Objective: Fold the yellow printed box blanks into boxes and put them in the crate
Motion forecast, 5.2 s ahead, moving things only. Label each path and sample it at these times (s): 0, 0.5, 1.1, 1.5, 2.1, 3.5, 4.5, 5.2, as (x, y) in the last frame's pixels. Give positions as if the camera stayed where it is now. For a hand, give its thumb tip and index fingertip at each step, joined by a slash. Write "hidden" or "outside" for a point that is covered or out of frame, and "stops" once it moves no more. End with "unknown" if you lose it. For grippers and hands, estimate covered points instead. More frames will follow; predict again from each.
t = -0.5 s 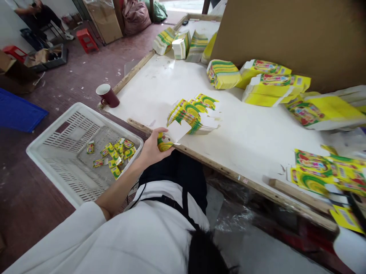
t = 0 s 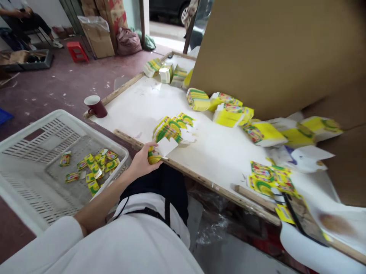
yellow printed box blank: (159, 151) (165, 150) (165, 147) (165, 146) (161, 151) (161, 149) (159, 149) hidden
left hand: (160, 162)/(156, 146) (164, 159)/(161, 144) (159, 151)/(163, 142) (158, 151)/(162, 142) (160, 157)/(159, 144) (159, 157)/(152, 143) (155, 148)/(150, 141) (126, 144)/(123, 138)

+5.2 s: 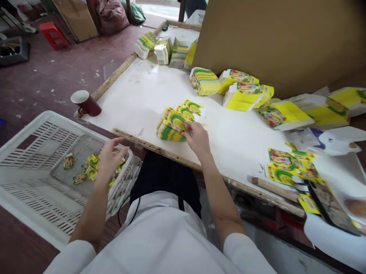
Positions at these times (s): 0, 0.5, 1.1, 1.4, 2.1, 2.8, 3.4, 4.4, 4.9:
yellow printed box blank: (177, 123) (144, 143) (163, 157) (166, 147) (171, 152) (168, 155) (165, 154) hidden hidden
yellow printed box blank: hidden hidden hidden hidden hidden hidden hidden (145, 146) (162, 152)
left hand: (128, 148)/(122, 141) (139, 136)/(152, 137) (160, 167)/(158, 135) (174, 162)/(164, 139) (172, 165)/(167, 143) (165, 164)/(164, 150) (166, 163)/(163, 147) (145, 143)/(158, 134) (149, 147)/(153, 144)
right hand: (183, 133)/(182, 124) (151, 166)/(155, 149) (179, 155)/(168, 155) (178, 157)/(170, 150) (179, 157)/(171, 149) (172, 159)/(168, 147) (168, 161)/(164, 155) (156, 163)/(159, 149) (174, 153)/(170, 153)

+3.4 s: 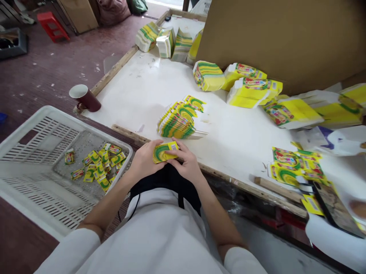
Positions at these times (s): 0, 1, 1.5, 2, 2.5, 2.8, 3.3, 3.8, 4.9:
yellow printed box blank: hidden (145, 144) (162, 149) (164, 147) (167, 150) (173, 154) (170, 152) (163, 152) (160, 146)
left hand: (166, 160)/(163, 144) (145, 140)/(158, 131) (148, 144)/(154, 141) (168, 159)/(160, 136) (169, 163)/(163, 142) (168, 165)/(169, 153) (166, 163)/(163, 147) (161, 159)/(161, 145) (155, 147)/(148, 138)
right hand: (168, 158)/(164, 153) (156, 161)/(159, 146) (175, 151)/(171, 150) (174, 158)/(173, 150) (181, 160)/(164, 152) (170, 152)/(166, 145) (175, 155)/(172, 142) (168, 159)/(164, 151) (168, 154)/(166, 148)

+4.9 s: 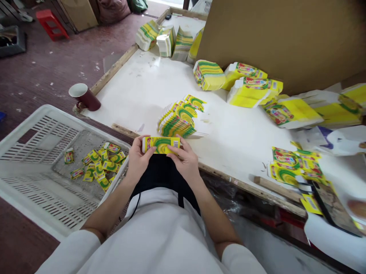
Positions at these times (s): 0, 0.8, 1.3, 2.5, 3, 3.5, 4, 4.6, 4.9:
left hand: (156, 146)/(149, 137) (156, 151)/(152, 142) (157, 152)/(153, 143) (160, 150)/(155, 141) (162, 153)/(159, 145) (160, 152)/(155, 143) (159, 149)/(153, 140) unknown
right hand: (169, 153)/(167, 147) (167, 154)/(168, 134) (168, 154)/(162, 151) (178, 159)/(180, 129) (176, 152)/(173, 135) (172, 156)/(173, 135) (168, 152)/(167, 138) (189, 125)/(193, 114) (186, 129)/(189, 117)

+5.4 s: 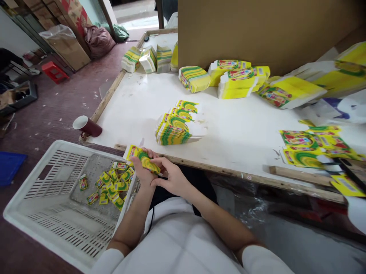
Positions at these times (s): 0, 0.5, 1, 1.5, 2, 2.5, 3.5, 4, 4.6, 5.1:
yellow printed box blank: (143, 160) (164, 163) (165, 155) (166, 157) (166, 162) (164, 156) (165, 158) hidden hidden hidden
yellow printed box blank: hidden hidden hidden hidden hidden hidden hidden (177, 127) (137, 160) (156, 158)
left hand: (130, 155)/(147, 153) (144, 170)/(145, 147) (171, 167)/(157, 147) (174, 170)/(157, 148) (171, 173)/(169, 157) (160, 162)/(151, 153) (160, 157)/(155, 153) (101, 176)/(91, 173) (118, 165)/(145, 154) (141, 158)/(147, 152)
right hand: (150, 181)/(151, 163) (177, 160)/(168, 161) (173, 164)/(180, 151) (180, 164)/(171, 162) (164, 174)/(163, 149) (174, 162)/(168, 153) (171, 163)/(167, 147) (185, 132)/(185, 120) (150, 184)/(151, 162) (170, 160)/(165, 157)

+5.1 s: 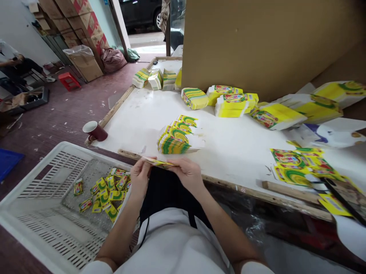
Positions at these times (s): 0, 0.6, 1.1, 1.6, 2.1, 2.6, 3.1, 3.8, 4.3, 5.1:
yellow printed box blank: (158, 162) (164, 160) (167, 162) (168, 169) (160, 160) (162, 166) (163, 164) (119, 189) (119, 189) hidden
yellow printed box blank: hidden hidden hidden hidden hidden hidden hidden (163, 148) (153, 161) (162, 167)
left hand: (145, 161)/(150, 157) (172, 173)/(159, 152) (170, 175)/(162, 155) (169, 183)/(173, 168) (156, 161)/(151, 159) (159, 162)/(160, 162) (159, 162)/(161, 162) (147, 173)/(141, 156) (140, 167)/(150, 152) (161, 181)/(151, 148)
right hand: (171, 166)/(166, 162) (172, 173)/(173, 162) (180, 165)/(172, 167) (163, 178)/(164, 156) (171, 167)/(168, 154) (175, 171)/(167, 167) (169, 169)/(169, 153) (170, 158)/(172, 143) (159, 175)/(161, 164) (171, 170)/(163, 171)

